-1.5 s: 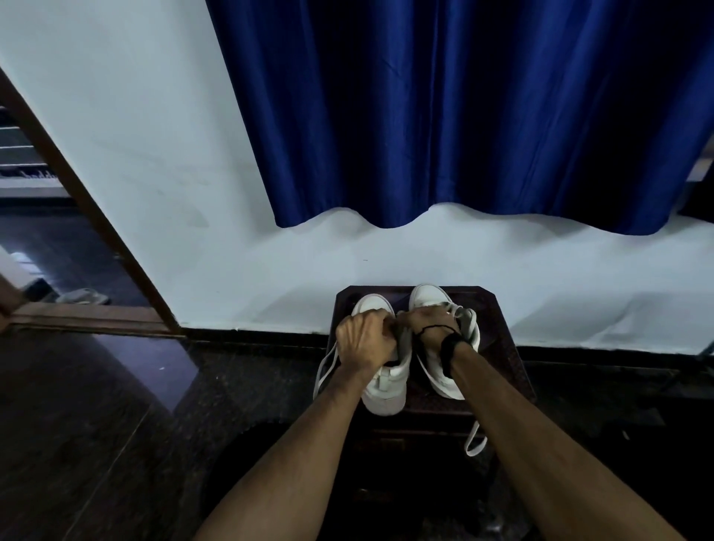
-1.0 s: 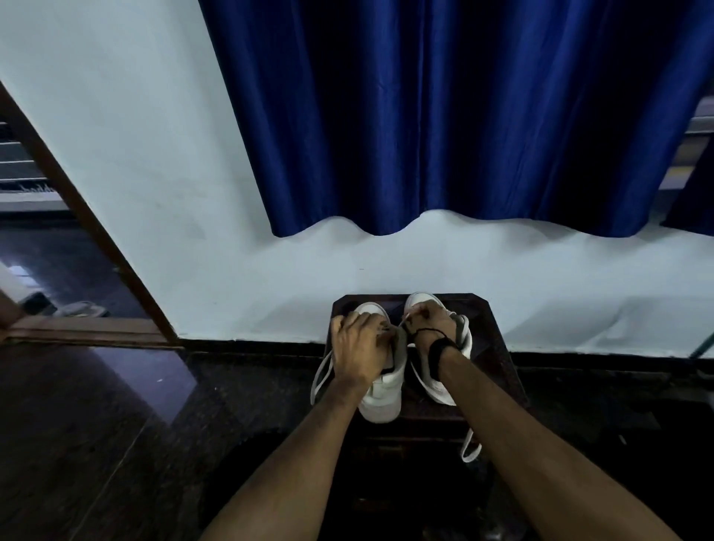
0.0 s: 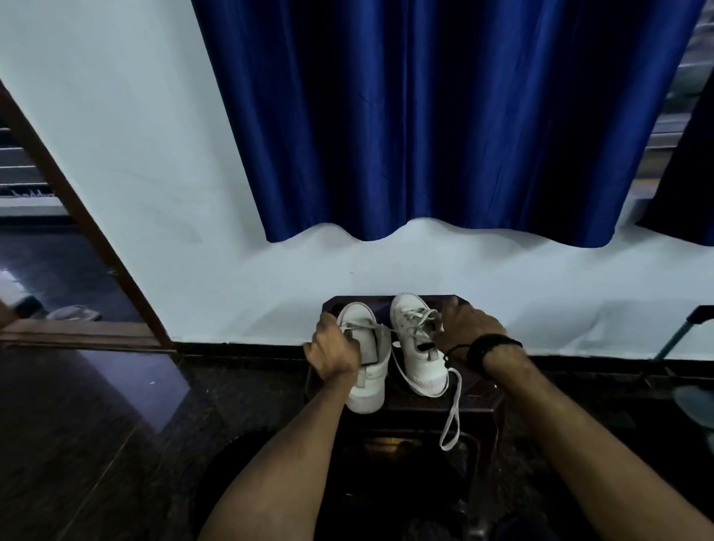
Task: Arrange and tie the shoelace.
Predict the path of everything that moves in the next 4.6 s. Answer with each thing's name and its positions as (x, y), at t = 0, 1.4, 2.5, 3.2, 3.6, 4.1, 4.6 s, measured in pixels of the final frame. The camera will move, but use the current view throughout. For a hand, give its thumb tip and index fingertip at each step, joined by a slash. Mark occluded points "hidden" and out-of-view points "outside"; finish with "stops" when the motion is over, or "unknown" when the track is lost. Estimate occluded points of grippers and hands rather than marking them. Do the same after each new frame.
white shoelace: (397, 346) (390, 354) (388, 317) (388, 306) (381, 337) (378, 345) (381, 357)
left hand: (346, 336)/(334, 323) (356, 335)/(354, 336) (363, 329)/(356, 322) (390, 276)/(409, 297) (378, 311)/(369, 319) (356, 296)/(353, 313) (350, 319)/(343, 329)
right hand: (435, 329)/(451, 311) (399, 321)/(395, 321) (379, 241)/(368, 256) (402, 217)/(392, 209) (416, 312)/(425, 285) (369, 308)/(362, 320) (369, 297)/(363, 307)

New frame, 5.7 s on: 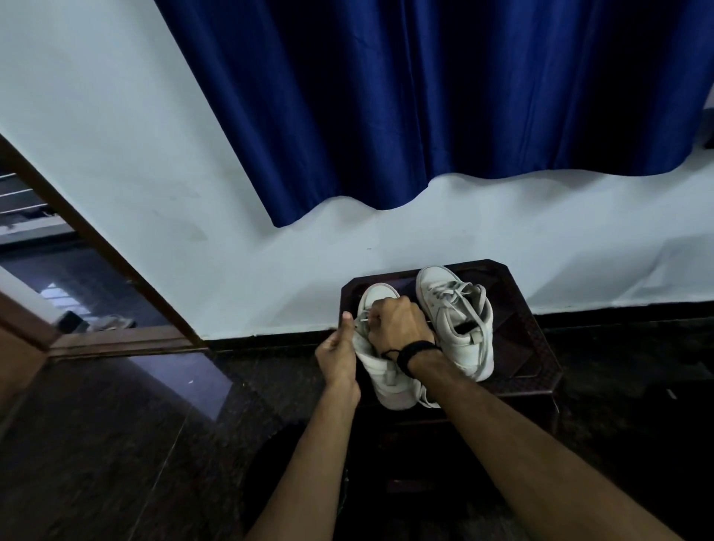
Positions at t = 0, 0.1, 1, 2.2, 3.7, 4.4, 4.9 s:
white shoelace: (366, 321) (366, 321) (343, 320) (357, 318) (408, 301) (380, 326) (369, 301)
left hand: (350, 315)/(360, 331) (351, 314)/(359, 332) (291, 323)/(290, 318) (353, 334)/(362, 331) (382, 264)/(402, 289) (365, 316)/(353, 332) (363, 290)/(358, 316)
right hand: (377, 316)/(378, 317) (374, 317)/(376, 318) (379, 321)/(385, 318) (385, 328)/(387, 321) (395, 258)/(378, 274) (430, 311)/(451, 294) (367, 303)/(369, 320)

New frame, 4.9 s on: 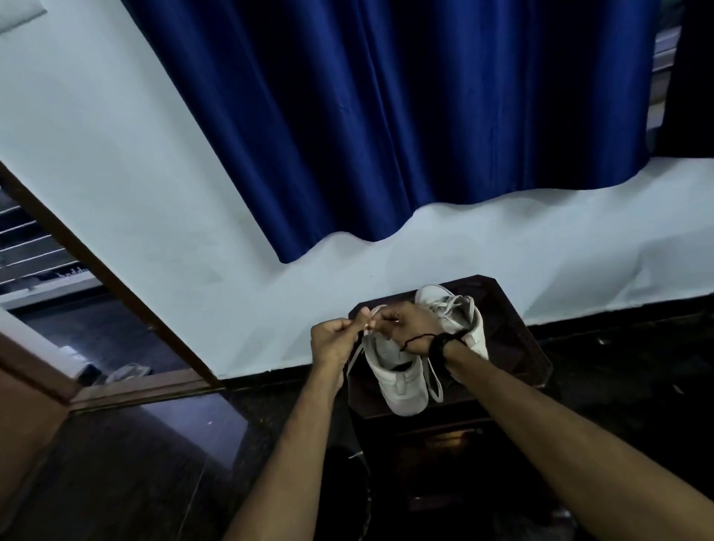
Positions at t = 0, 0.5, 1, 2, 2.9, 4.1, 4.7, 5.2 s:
white shoelace: (373, 317) (372, 322) (369, 338) (367, 341) (355, 352) (355, 370) (358, 368) (349, 354)
left hand: (367, 308)/(364, 332) (356, 335)/(369, 347) (355, 341)/(361, 345) (356, 339)/(365, 341) (352, 364)/(358, 370) (345, 422)/(344, 415) (359, 360)/(357, 371) (341, 355)/(340, 372)
right hand: (371, 319)/(374, 333) (377, 317)/(374, 321) (381, 331)/(385, 331) (366, 334)/(378, 327) (372, 345)/(377, 337) (390, 364)/(397, 369) (388, 361)/(396, 366) (383, 352)/(384, 353)

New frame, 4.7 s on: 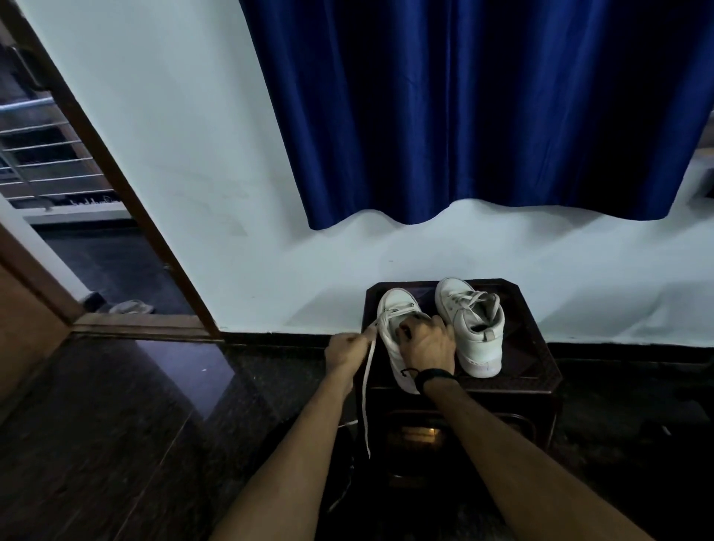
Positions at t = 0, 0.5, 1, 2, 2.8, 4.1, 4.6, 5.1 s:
white shoelace: (374, 340) (371, 324) (372, 312) (385, 322) (394, 311) (419, 309) (423, 311) (427, 310)
left hand: (377, 332)/(372, 343) (362, 324)/(359, 340) (344, 297)/(349, 294) (389, 300)/(390, 318) (386, 303)/(391, 310) (405, 310)/(406, 312) (411, 314)/(413, 318) (414, 321)/(414, 327)
right hand: (404, 340)/(410, 346) (402, 330)/(402, 332) (392, 315)/(386, 333) (411, 317)/(406, 315) (418, 314)/(426, 317) (453, 321)/(437, 316) (448, 320)/(435, 316) (432, 312)/(430, 312)

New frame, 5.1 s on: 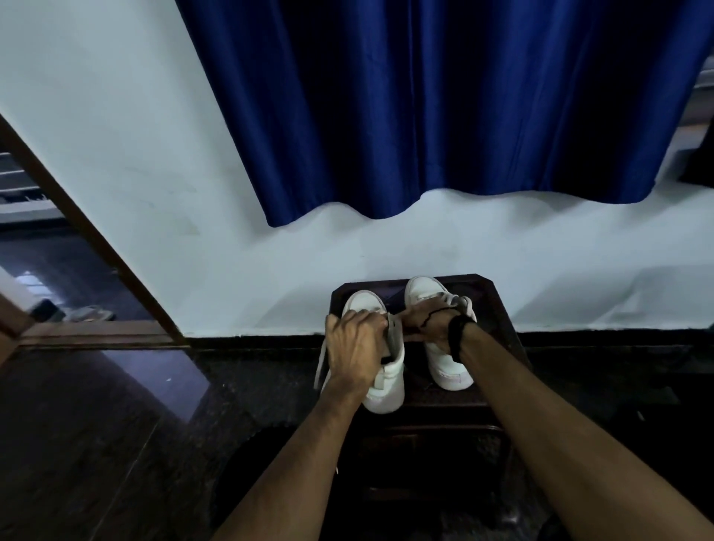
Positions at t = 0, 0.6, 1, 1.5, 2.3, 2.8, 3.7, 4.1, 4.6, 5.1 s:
white sneaker: (378, 354) (381, 351) (383, 351) (380, 351) (378, 371) (378, 371) (376, 357) stops
white shoelace: (393, 317) (398, 318) (444, 278) (409, 312) (346, 339) (396, 352) (386, 324) (387, 321) (383, 325) (391, 324)
left hand: (379, 330)/(379, 337) (363, 349)/(355, 310) (355, 345)/(350, 313) (355, 345)/(347, 318) (344, 304)/(346, 311) (382, 301)/(392, 302) (375, 313)/(371, 314) (375, 326)/(375, 321) (379, 325)/(380, 326) (383, 321)/(381, 329)
right hand: (399, 318)/(396, 320) (439, 271)/(441, 271) (509, 213)/(507, 227) (453, 288)/(447, 297) (333, 371)/(327, 371) (384, 335)/(386, 349) (391, 328)/(399, 338) (408, 331)/(413, 340) (407, 335)/(397, 334) (403, 333)/(394, 329)

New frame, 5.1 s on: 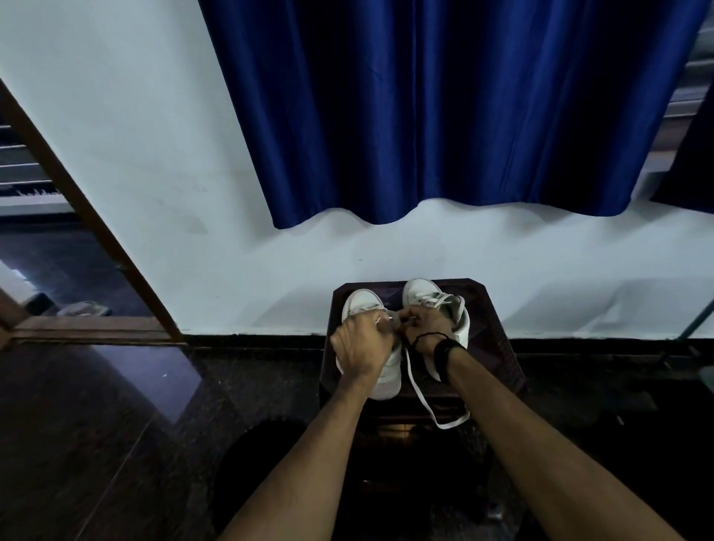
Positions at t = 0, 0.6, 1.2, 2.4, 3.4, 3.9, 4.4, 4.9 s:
white shoelace: (390, 319) (392, 315) (402, 318) (410, 353) (400, 346) (400, 321) (414, 315) (403, 366)
left hand: (383, 316)/(381, 323) (383, 313)/(382, 317) (364, 342)/(350, 308) (356, 330)/(351, 321) (352, 330)/(348, 320) (352, 329)/(348, 321) (412, 297)/(444, 315) (372, 335)/(370, 343)
right hand: (401, 328)/(392, 324) (398, 312)/(395, 321) (445, 282)/(447, 285) (408, 405)/(427, 393) (401, 326)/(395, 325) (415, 291)/(415, 306) (403, 241)/(389, 245) (382, 352)/(358, 337)

